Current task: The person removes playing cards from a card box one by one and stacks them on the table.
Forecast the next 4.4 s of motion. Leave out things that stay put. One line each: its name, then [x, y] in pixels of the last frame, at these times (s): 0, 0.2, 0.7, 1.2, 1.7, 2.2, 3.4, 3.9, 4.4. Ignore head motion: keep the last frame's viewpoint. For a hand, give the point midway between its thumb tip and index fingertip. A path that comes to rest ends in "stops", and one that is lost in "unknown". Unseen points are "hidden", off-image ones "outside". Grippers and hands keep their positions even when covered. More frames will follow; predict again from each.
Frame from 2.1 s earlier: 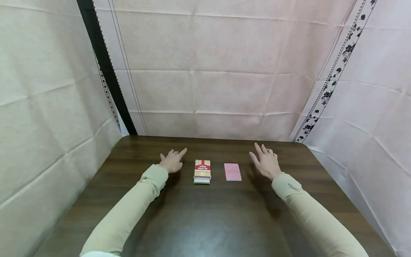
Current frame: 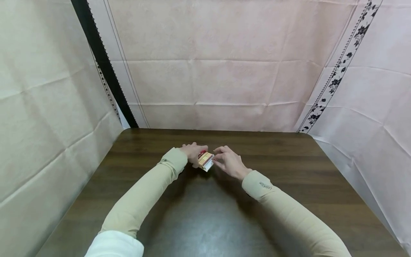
red and yellow card box: [204, 159] [204, 159] [204, 158] [199, 157] [197, 159] [193, 157] stops
pink-backed playing card: hidden hidden hidden [206, 162] [213, 165] [232, 160] hidden [235, 162] [235, 162]
left hand: [200, 160] [199, 160] [200, 160] [194, 159] [190, 158] [185, 157] [186, 158] stops
right hand: [211, 162] [208, 163] [207, 164] [209, 167] [215, 166] [232, 161] [215, 159] [196, 162] [195, 165]

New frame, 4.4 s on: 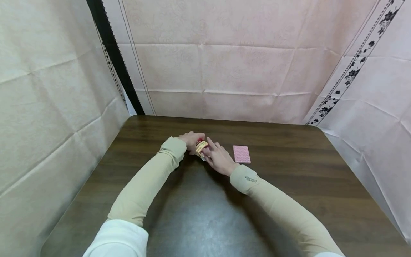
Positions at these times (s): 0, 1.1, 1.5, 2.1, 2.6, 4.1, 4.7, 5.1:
pink-backed playing card: hidden [221, 147] [241, 149] [238, 151] [236, 151] [241, 154] stops
pink-backed playing card: hidden hidden hidden hidden hidden hidden [205, 153] [219, 147]
right hand: [202, 155] [220, 151] [239, 151] [237, 153] [236, 153] [201, 154] [202, 154] [219, 149]

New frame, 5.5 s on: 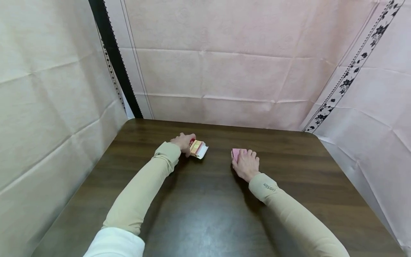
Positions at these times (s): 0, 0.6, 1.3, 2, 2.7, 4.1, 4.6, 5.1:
pink-backed playing card: hidden hidden hidden hidden [209, 155] [236, 155] [236, 155] [240, 157]
left hand: [190, 149] [190, 148] [195, 151] [198, 151] [196, 150] stops
right hand: [237, 158] [234, 158] [207, 155] [205, 157] [208, 160] [235, 157] [234, 157] [224, 153]

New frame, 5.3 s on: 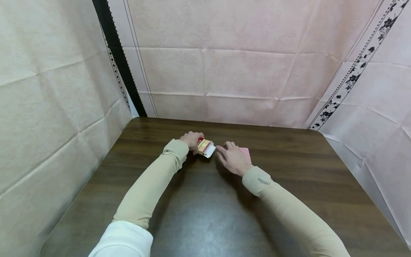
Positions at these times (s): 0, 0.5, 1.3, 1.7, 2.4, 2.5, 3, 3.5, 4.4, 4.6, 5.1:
pink-backed playing card: hidden hidden [210, 151] [212, 152] [233, 146] [238, 147] [239, 152] [240, 154] [242, 157] stops
right hand: [215, 151] [209, 155] [210, 153] [210, 156] [232, 150] [236, 151] [236, 155] [225, 149] [209, 157] stops

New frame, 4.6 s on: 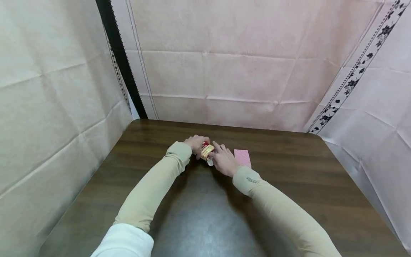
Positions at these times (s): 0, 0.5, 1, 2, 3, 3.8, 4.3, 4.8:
pink-backed playing card: hidden [210, 159] [210, 161] [240, 156] [245, 159] stops
right hand: [209, 159] [208, 160] [210, 162] [238, 158] [218, 156] [211, 163] [211, 160] [207, 159]

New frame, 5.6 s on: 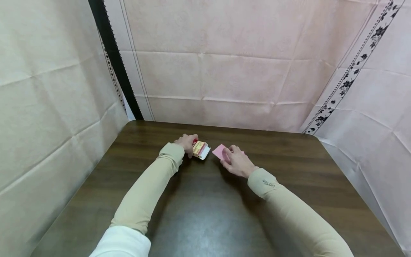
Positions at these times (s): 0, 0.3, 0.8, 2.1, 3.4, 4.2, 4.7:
pink-backed playing card: [221, 153] [235, 153] [235, 155] [239, 159] hidden hidden hidden
right hand: [221, 157] [233, 156] [233, 157] [205, 159] [234, 154] [231, 153] [206, 155]

